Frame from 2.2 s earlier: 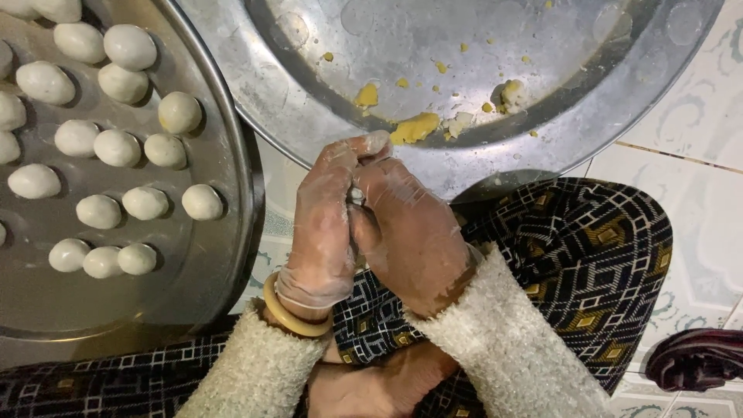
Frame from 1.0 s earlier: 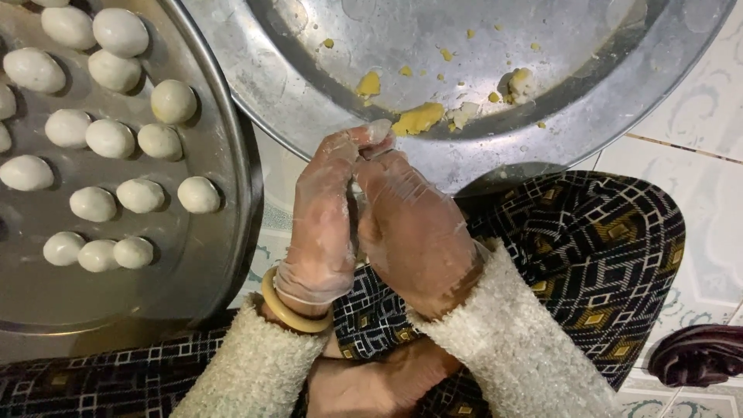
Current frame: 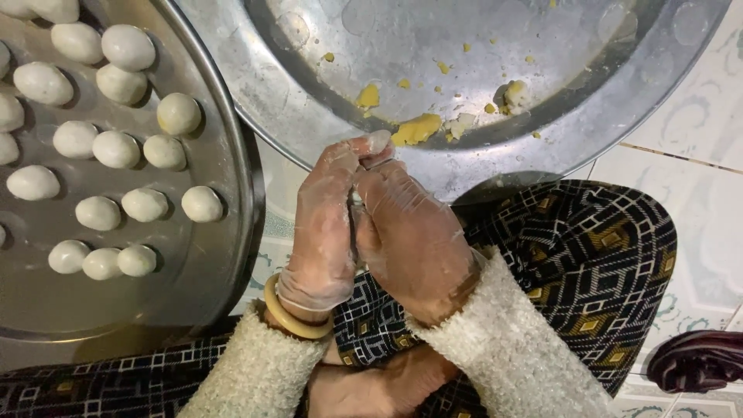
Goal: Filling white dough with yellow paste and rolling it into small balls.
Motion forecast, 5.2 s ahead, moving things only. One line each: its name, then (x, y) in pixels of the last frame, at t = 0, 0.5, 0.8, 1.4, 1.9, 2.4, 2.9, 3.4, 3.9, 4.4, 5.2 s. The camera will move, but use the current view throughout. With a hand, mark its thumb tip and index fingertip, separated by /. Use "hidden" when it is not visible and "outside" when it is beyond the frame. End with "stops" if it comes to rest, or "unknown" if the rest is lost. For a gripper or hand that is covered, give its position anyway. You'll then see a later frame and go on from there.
left hand: (376, 186)/(388, 149) (353, 163)/(374, 144) (353, 167)/(375, 146) (357, 165)/(380, 149) (379, 186)/(388, 152) (382, 191)/(392, 157) (367, 175)/(379, 147) (358, 167)/(377, 145) (357, 167)/(379, 145) (363, 172)/(380, 148) (360, 165)/(379, 144)
right hand: (370, 221)/(354, 177) (368, 220)/(356, 180) (369, 219)/(356, 179) (362, 219)/(356, 183) (364, 221)/(355, 181) (350, 212)/(355, 179) (358, 217)/(352, 181) (356, 216)/(357, 181) (351, 213)/(354, 183) (364, 219)/(358, 182) (364, 220)/(355, 185)

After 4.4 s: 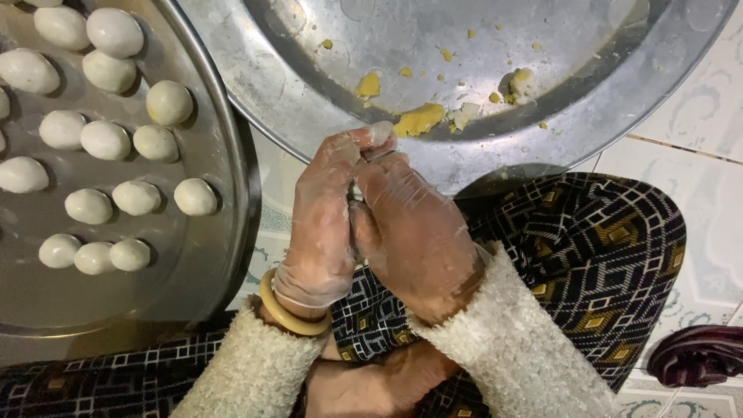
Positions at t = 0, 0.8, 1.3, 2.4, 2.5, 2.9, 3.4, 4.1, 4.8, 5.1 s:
left hand: (363, 164)/(381, 139) (359, 158)/(379, 135) (353, 151)/(380, 139) (371, 166)/(385, 139) (361, 156)/(382, 139) (360, 159)/(379, 137) (352, 154)/(375, 136) (367, 159)/(383, 138) (360, 156)/(379, 137) (359, 154)/(382, 137)

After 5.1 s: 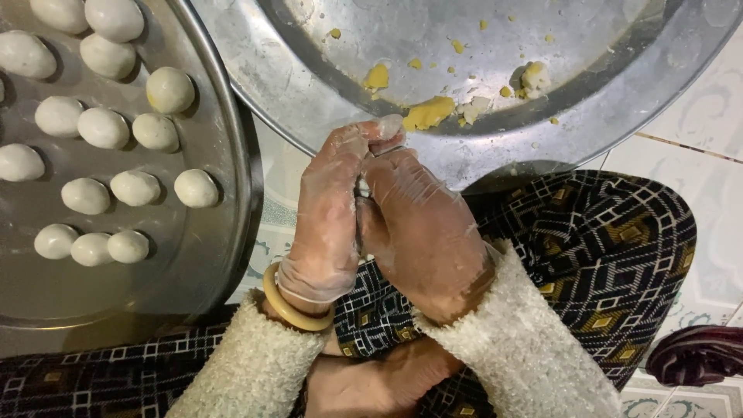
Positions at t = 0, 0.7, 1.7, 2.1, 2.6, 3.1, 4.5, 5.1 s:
left hand: (365, 150)/(389, 132) (377, 159)/(394, 138) (365, 148)/(385, 129) (361, 153)/(381, 131) (364, 148)/(385, 134) (384, 162)/(397, 136) (362, 147)/(392, 137) (360, 143)/(388, 135)

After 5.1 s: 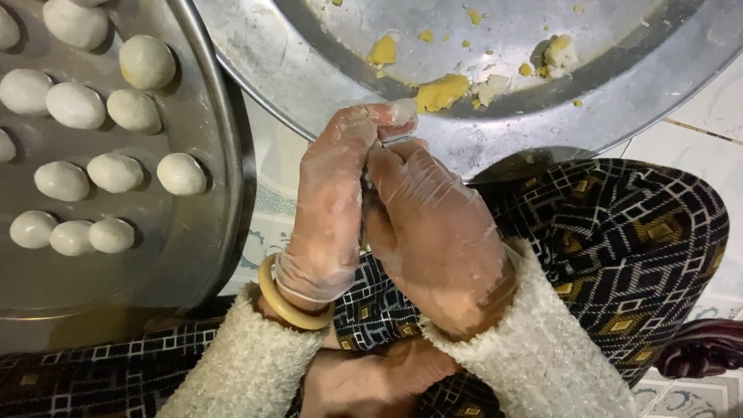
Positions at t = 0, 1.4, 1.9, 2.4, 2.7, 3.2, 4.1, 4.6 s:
white dough piece with yellow filling: (368, 180) (370, 172) (372, 171) (367, 168) (360, 154) (356, 146) (351, 143) (443, 149)
left hand: (370, 127)/(400, 119) (374, 140)/(403, 123) (393, 155)/(417, 121) (370, 134)/(402, 119) (391, 164)/(396, 85) (348, 102)/(383, 73) (325, 96)/(369, 58) (236, 155)/(318, 35)
right hand: (371, 208)/(359, 158) (374, 191)/(364, 155) (367, 186)/(361, 149) (374, 185)/(366, 169) (371, 182)/(367, 161) (371, 153)/(361, 136) (359, 138)/(359, 116) (466, 124)/(409, 83)

